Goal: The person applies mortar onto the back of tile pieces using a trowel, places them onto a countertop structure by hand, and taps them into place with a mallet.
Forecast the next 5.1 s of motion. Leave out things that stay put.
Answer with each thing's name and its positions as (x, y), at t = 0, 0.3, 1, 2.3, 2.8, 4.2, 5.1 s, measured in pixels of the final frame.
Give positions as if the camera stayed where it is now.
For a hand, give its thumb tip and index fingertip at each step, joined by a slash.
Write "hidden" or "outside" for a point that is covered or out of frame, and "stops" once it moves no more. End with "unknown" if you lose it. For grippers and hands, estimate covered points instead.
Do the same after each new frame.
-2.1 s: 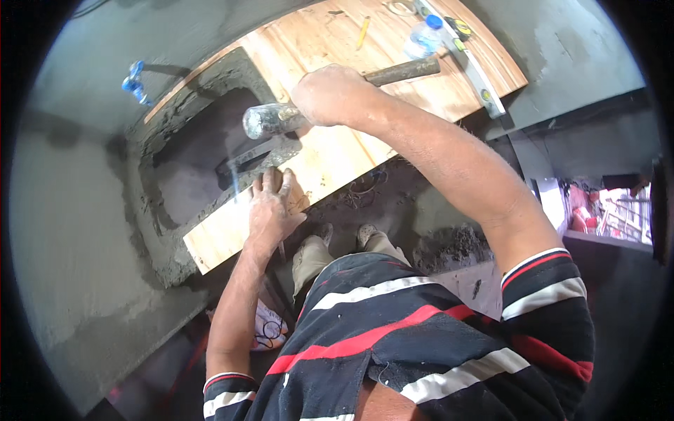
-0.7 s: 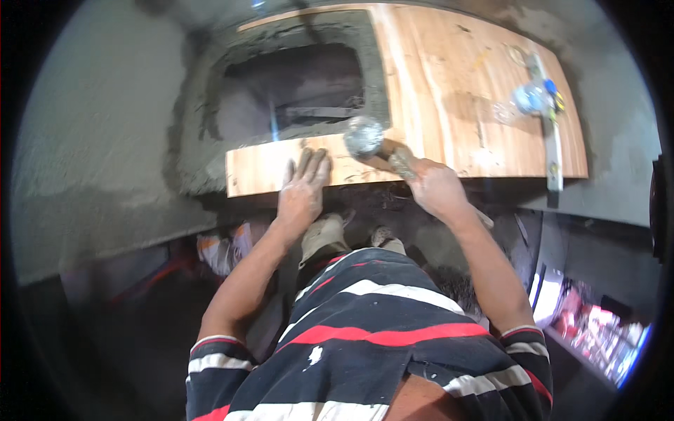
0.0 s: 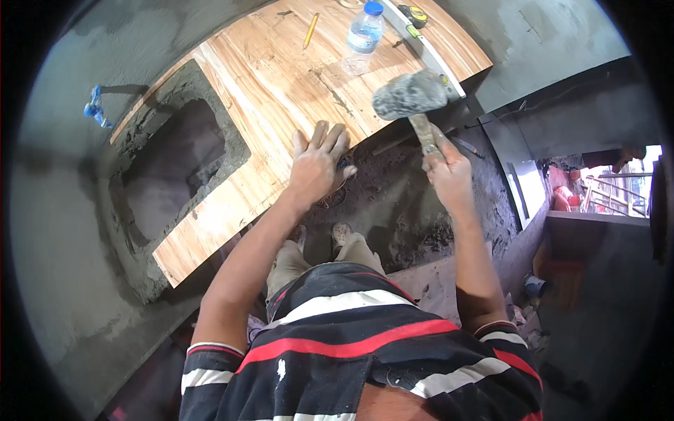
mortar-stained rubber mallet with wooden handle: (413, 100) (434, 120) (412, 108) (265, 53) (245, 56) (292, 38) (422, 97)
left hand: (350, 171)/(342, 134) (364, 159)/(361, 123) (363, 182)/(367, 143) (253, 86)/(237, 82) (285, 103)/(270, 89) (292, 97)/(282, 84) (381, 172)/(384, 144)
right hand: (428, 153)/(426, 128) (444, 173)/(444, 149) (428, 161)/(426, 137) (299, 70)/(301, 66) (277, 71)/(278, 65) (331, 86)/(327, 66) (434, 153)/(435, 128)

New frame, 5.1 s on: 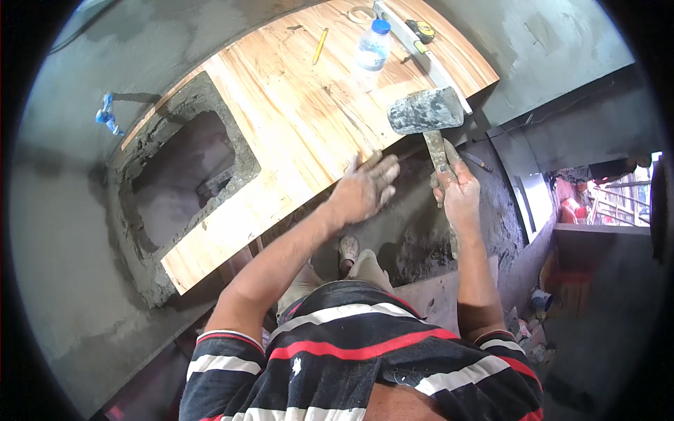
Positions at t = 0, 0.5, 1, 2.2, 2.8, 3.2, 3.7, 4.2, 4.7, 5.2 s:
mortar-stained rubber mallet with wooden handle: (428, 115) (422, 115) (346, 99) (259, 68) (249, 57) (241, 52) (228, 57) (231, 60) (267, 65) (296, 109)
left hand: (387, 189)/(391, 161) (301, 212)/(271, 165) (300, 202)/(279, 168) (299, 143)/(270, 128) (264, 103)/(245, 92) (265, 103)/(246, 94) (264, 103)/(246, 93) (266, 100)/(247, 92) (263, 99)/(247, 89) (277, 52)/(272, 43)
right hand: (439, 171)/(440, 146) (442, 167)/(438, 142) (386, 135)/(377, 117) (296, 90)/(293, 79) (275, 80)/(271, 74) (274, 69)/(271, 69) (264, 67)/(259, 66) (264, 71)/(261, 67) (298, 89)/(293, 85) (330, 137)/(322, 123)

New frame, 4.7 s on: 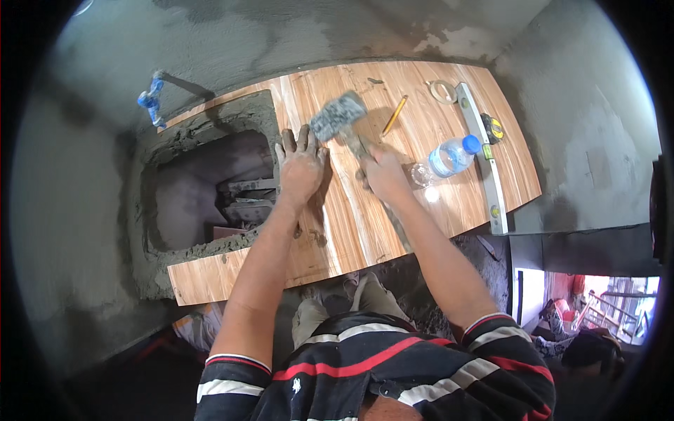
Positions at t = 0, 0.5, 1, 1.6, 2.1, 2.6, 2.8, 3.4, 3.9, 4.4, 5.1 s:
mortar-stained rubber mallet with wooden handle: (340, 120) (352, 176) (345, 177) (354, 83) (348, 74) (308, 73) (300, 77) (407, 191) (438, 277) (433, 222) (378, 154)
left hand: (322, 151)/(310, 132) (351, 102)/(348, 89) (344, 88)/(341, 74) (331, 129)/(325, 109) (335, 127)/(328, 109) (333, 128)/(325, 109) (333, 133)/(328, 111) (336, 132)/(334, 113) (384, 188)/(390, 167) (331, 179)/(319, 151) (327, 174)/(317, 154)
right hand: (362, 161)/(357, 152) (374, 219)/(371, 199) (371, 220)/(367, 197) (364, 126)/(368, 120) (363, 107)/(367, 110) (337, 105)/(337, 101) (331, 105)/(330, 101) (408, 243)/(415, 223) (432, 312)/(434, 303) (434, 270)/(440, 251) (399, 202)/(402, 185)

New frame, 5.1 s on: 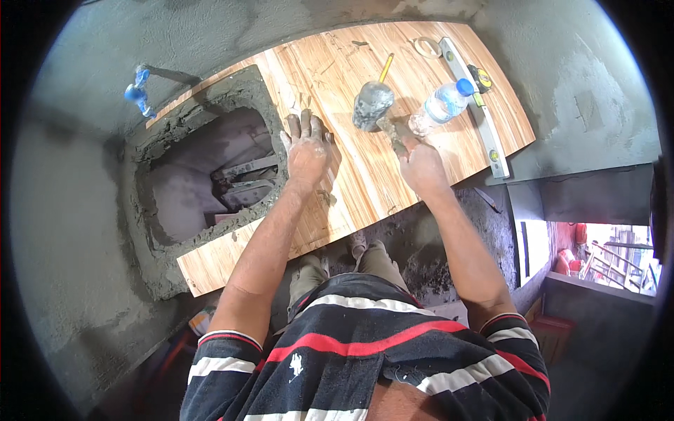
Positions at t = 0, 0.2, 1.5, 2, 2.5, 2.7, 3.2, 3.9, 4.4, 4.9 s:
mortar-stained rubber mallet with wooden handle: (375, 108) (365, 103) (417, 108) (467, 174) (484, 194) (473, 183) (407, 154) (333, 93) (250, 148) (539, 173)
left hand: (327, 135)/(313, 117) (330, 135)/(316, 117) (405, 215)/(407, 197) (348, 220)/(335, 184) (410, 224)/(419, 193) (401, 234)/(412, 209) (343, 147)/(330, 120) (362, 155)/(349, 131) (368, 178)/(362, 168) (341, 199)/(331, 174)
right hand: (403, 152)/(403, 135) (393, 143)/(393, 128) (433, 169)/(434, 144) (463, 221)/(467, 197) (471, 235)/(477, 214) (465, 227)/(470, 206) (425, 198)/(427, 179) (376, 126)/(375, 113) (319, 157)/(309, 141) (527, 206)/(523, 181)

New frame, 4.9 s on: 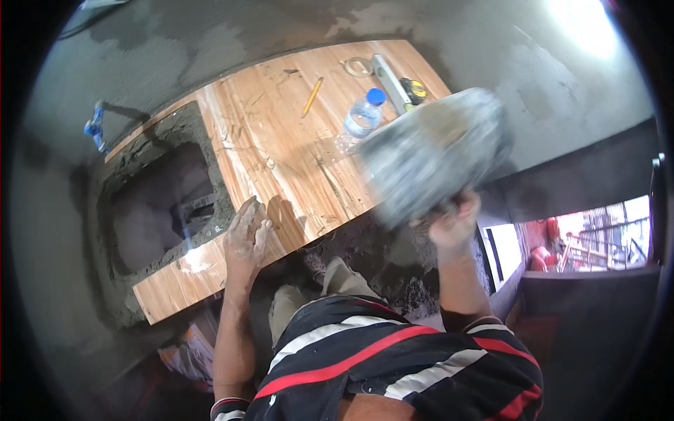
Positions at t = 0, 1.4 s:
mortar-stained rubber mallet with wooden handle: (432, 160) (455, 113)
left hand: (266, 225)/(255, 201) (251, 373)/(246, 372)
right hand: (448, 205)/(439, 178) (494, 160)/(498, 157)

